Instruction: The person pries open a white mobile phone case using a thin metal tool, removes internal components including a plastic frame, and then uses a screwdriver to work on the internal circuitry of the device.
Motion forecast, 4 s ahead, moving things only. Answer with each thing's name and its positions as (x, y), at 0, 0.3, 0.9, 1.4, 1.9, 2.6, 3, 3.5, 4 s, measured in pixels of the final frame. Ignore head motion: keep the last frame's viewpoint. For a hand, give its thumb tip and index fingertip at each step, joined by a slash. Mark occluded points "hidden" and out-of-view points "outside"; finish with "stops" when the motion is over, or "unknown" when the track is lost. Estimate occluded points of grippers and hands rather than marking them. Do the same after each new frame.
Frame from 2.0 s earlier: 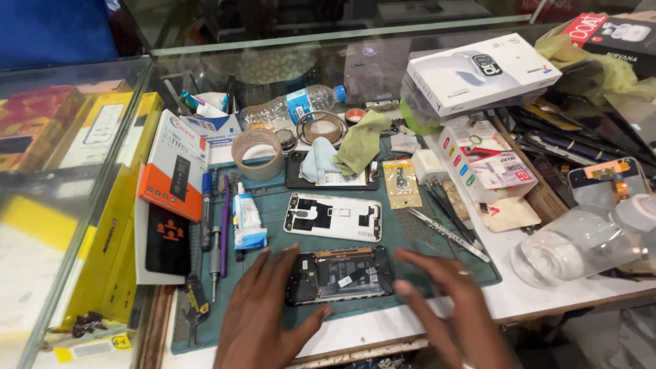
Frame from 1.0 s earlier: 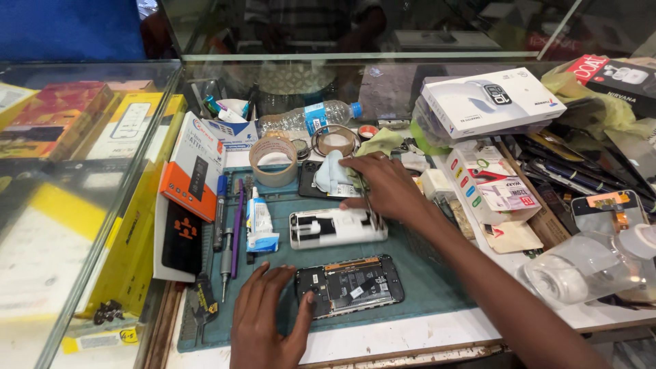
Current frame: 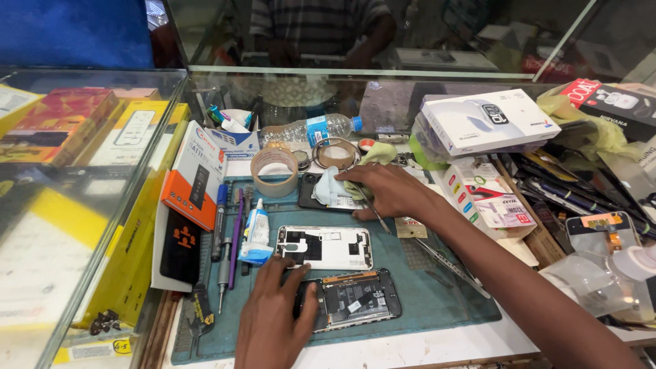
black phone with orange-labelled battery: (338, 196) (336, 190) (338, 182) stops
bunch of blue and green cloths: (345, 182) (339, 179) (338, 178) (352, 138) (306, 228) (182, 237) (279, 142) (273, 164) (265, 166)
thin metal pry tool: (375, 210) (369, 203) (370, 198) (371, 154) (384, 217) (408, 333) (411, 329) (414, 336) (416, 339)
left hand: (312, 289)/(306, 264) (326, 297)/(314, 266) (330, 298)/(315, 264) (327, 293)/(314, 264) (272, 259)/(291, 229) (158, 217)/(196, 216) (272, 156)/(268, 135) (275, 163)/(277, 151) (306, 200)/(293, 163)
right hand: (359, 220)/(340, 176) (359, 211)/(332, 170) (344, 183)/(345, 173) (369, 141)/(359, 134) (330, 228)/(323, 209) (389, 319)/(393, 299) (398, 310)/(405, 297) (407, 309)/(412, 300) (402, 313)/(412, 298)

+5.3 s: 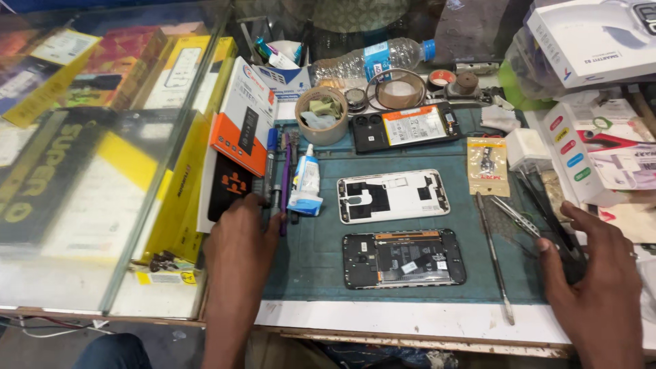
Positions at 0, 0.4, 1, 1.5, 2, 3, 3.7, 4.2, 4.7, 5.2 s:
grey precision screwdriver: (275, 210) (280, 220) (392, 241) (379, 246) (357, 239) (335, 242) (331, 247) (371, 237) (426, 236) (416, 226)
left hand: (279, 217)/(261, 212) (286, 228)/(262, 222) (341, 263)/(333, 233) (337, 273)/(329, 265) (333, 276)/(327, 270) (328, 283)/(323, 279) (320, 276)/(313, 271) (350, 273)/(341, 256) (389, 262)/(380, 258) (361, 201)/(368, 196)
right hand: (546, 243)/(572, 215) (574, 255)/(586, 229) (399, 243)/(415, 196) (393, 254)/(408, 203) (365, 255)/(367, 209) (371, 259)/(336, 213) (376, 259)/(336, 219) (386, 242)/(396, 189) (433, 234)/(457, 186) (412, 232)/(429, 189)

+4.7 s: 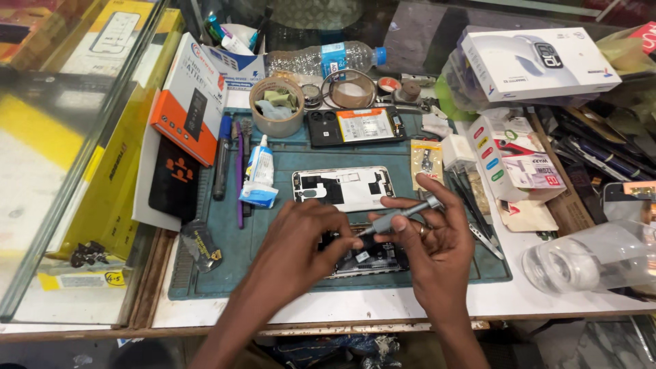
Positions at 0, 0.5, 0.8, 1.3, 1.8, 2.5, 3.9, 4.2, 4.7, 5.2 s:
grey precision screwdriver: (398, 216) (391, 211) (357, 209) (332, 201) (331, 197) (328, 196) (360, 195) (374, 190) (357, 209) (342, 218)
left hand: (356, 245)/(347, 242) (327, 189)/(333, 185) (316, 222)/(315, 207) (308, 202)/(309, 191) (294, 174)/(288, 157) (299, 174)/(290, 151) (315, 222)/(318, 201) (321, 206)/(324, 198) (300, 206)/(311, 146) (291, 233)/(300, 141)
right hand: (398, 218)/(419, 176) (376, 217)/(393, 178) (354, 216)/(369, 173) (320, 214)/(321, 168) (325, 213)/(312, 162) (326, 206)/(320, 153) (356, 206)/(362, 151) (372, 199)/(387, 149) (351, 222)/(360, 170) (330, 235)/(333, 181)

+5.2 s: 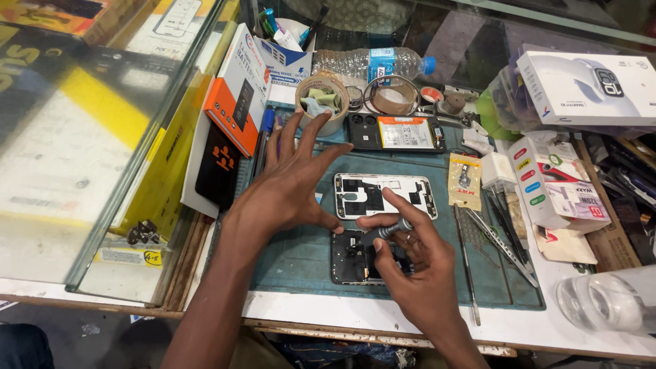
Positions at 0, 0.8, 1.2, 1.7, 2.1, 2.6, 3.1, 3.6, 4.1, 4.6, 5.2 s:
grey precision screwdriver: (392, 229) (360, 225) (367, 225) (369, 230) (378, 225) (427, 208) (412, 223) (368, 219) (364, 213) (345, 218) hidden
left hand: (331, 237)/(350, 145) (330, 235)/(345, 148) (330, 234)/(341, 148) (331, 195)/(330, 150) (336, 193)/(336, 152) (366, 231)/(365, 220) (349, 196)/(357, 167) (333, 187)/(335, 145) (332, 186)/(333, 144) (331, 166)/(323, 117) (350, 134)/(294, 66)
right hand: (376, 244)/(386, 190) (345, 241)/(346, 181) (377, 244)/(356, 180) (387, 243)/(356, 193) (378, 239)/(370, 191) (426, 216)/(445, 175) (408, 230)/(425, 187) (358, 229)/(361, 190) (354, 225)/(355, 183) (338, 230)/(333, 177) (370, 222)/(355, 168)

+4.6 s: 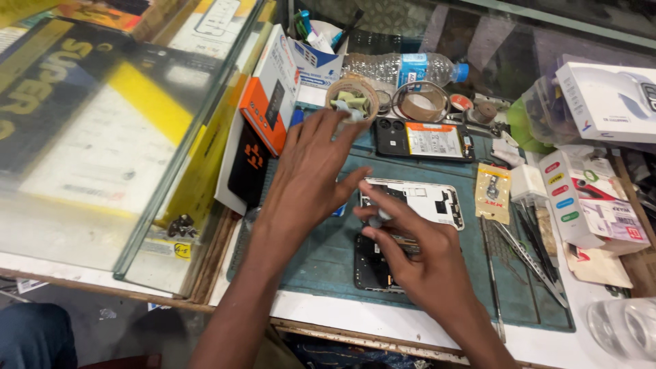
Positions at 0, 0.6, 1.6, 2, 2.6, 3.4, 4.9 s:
grey precision screwdriver: (377, 220) hidden (409, 211) (453, 212) (436, 237) (388, 233) (384, 228)
left hand: (365, 166)/(361, 116) (391, 135)/(342, 62) (368, 161)/(364, 145) (395, 232)/(397, 219) (382, 186)/(373, 170) (398, 175)/(360, 82) (362, 148)/(340, 84)
right hand: (369, 232)/(368, 178) (403, 226)/(392, 170) (404, 214)/(420, 170) (459, 208)/(486, 173) (435, 235)/(459, 197) (373, 241)/(384, 202) (404, 240)/(372, 196)

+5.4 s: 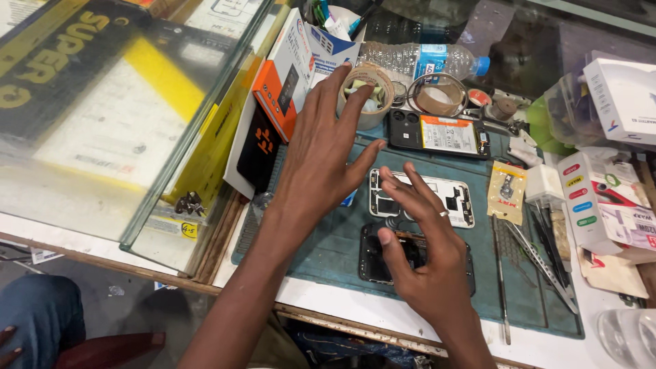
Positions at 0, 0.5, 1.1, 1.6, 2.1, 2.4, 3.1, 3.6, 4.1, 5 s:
grey precision screwdriver: (392, 221) (401, 220) (436, 217) (495, 206) (490, 209) (428, 244) (396, 246) (397, 241) (401, 240) (409, 238)
left hand: (378, 144)/(365, 85) (375, 145)/(366, 91) (384, 165)/(396, 126) (424, 219)/(428, 202) (418, 210)/(426, 201) (396, 183)/(404, 162) (396, 177)/(403, 133) (392, 176)/(396, 139) (391, 177)/(395, 140) (399, 174)/(400, 140)
right hand: (405, 237)/(387, 186) (409, 236)/(393, 185) (426, 222)/(455, 170) (486, 207)/(523, 165) (478, 212)/(525, 167) (420, 245)/(452, 193) (378, 254)/(392, 205) (393, 250)/(390, 196) (412, 244)/(393, 199) (418, 246)/(413, 196)

